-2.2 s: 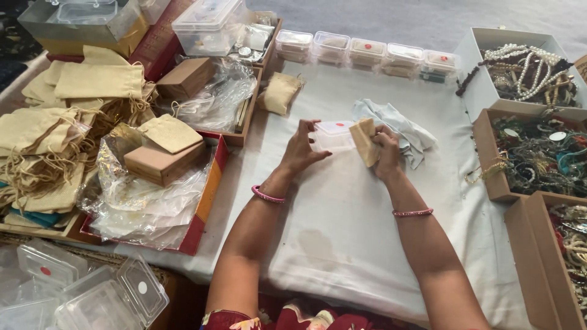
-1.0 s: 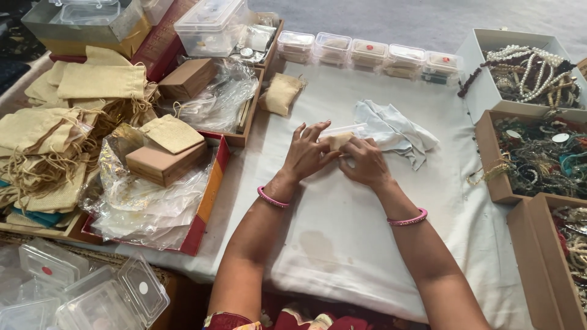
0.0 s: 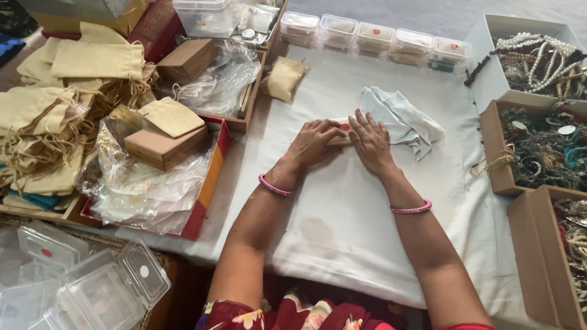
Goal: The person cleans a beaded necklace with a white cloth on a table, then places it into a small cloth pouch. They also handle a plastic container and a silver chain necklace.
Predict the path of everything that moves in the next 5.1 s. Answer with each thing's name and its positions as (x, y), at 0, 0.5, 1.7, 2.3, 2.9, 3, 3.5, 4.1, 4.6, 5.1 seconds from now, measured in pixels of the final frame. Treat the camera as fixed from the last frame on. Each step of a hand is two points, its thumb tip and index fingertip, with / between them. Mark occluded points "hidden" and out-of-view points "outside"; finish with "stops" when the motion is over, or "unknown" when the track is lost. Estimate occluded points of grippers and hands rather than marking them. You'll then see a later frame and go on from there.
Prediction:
clear plastic container with red dot: (342, 131) (346, 132) (466, 48) (465, 46) (462, 52) stops
silver multi-strand beaded necklace: hidden hidden hidden hidden hidden hidden hidden (548, 148) (575, 109) (370, 160)
left hand: (342, 153)/(342, 133) (343, 152)/(341, 120) (357, 162)/(350, 132) (357, 163)/(349, 133) (357, 163)/(350, 133) (358, 162)/(350, 133) (359, 165)/(353, 135) (355, 160)/(348, 132) (353, 154)/(347, 133) (328, 117)/(327, 118)
right hand: (349, 133)/(348, 118) (347, 146)/(343, 133) (473, 54)/(473, 48) (468, 48)/(469, 45) (463, 82)/(469, 76) (464, 83)/(470, 77) (490, 83)/(491, 85) (559, 149)/(549, 141) outside (400, 112)/(394, 106)

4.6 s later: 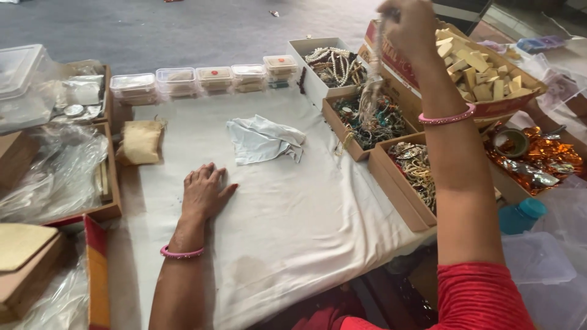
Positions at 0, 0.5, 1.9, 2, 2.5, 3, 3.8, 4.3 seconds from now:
white cleaning cloth: (264, 140) (264, 140) (264, 140) (264, 140) (264, 140) (264, 140) (262, 148) (208, 202)
silver multi-strand beaded necklace: (371, 87) (248, 189) (236, 192) (228, 197) (237, 209) (230, 202) (257, 204) (264, 197)
left hand: (236, 185)/(223, 167) (195, 160)/(195, 161) (126, 188)/(133, 180) (116, 204)/(126, 196) (174, 230)/(167, 222) (165, 196)/(168, 192) (193, 206)/(187, 201) (187, 208)/(183, 198)
right hand: (388, 17)/(380, 12) (253, 136)/(245, 132) (278, 128)/(281, 125) (274, 129)/(279, 125) (245, 190)/(241, 181) (259, 188)/(258, 179) (269, 152)/(269, 129) (245, 209)/(224, 204)

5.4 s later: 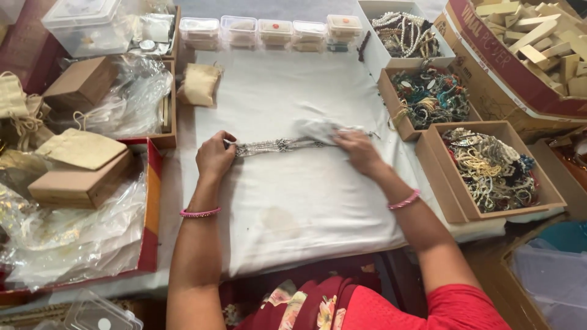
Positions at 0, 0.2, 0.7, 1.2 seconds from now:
white cleaning cloth: (321, 130) (354, 116) (252, 135) (317, 90)
silver multi-strand beaded necklace: (298, 144) (304, 143) (316, 136) (297, 145)
right hand: (348, 151)/(333, 136) (375, 137)/(364, 126) (284, 146)/(266, 142) (298, 144)/(294, 135)

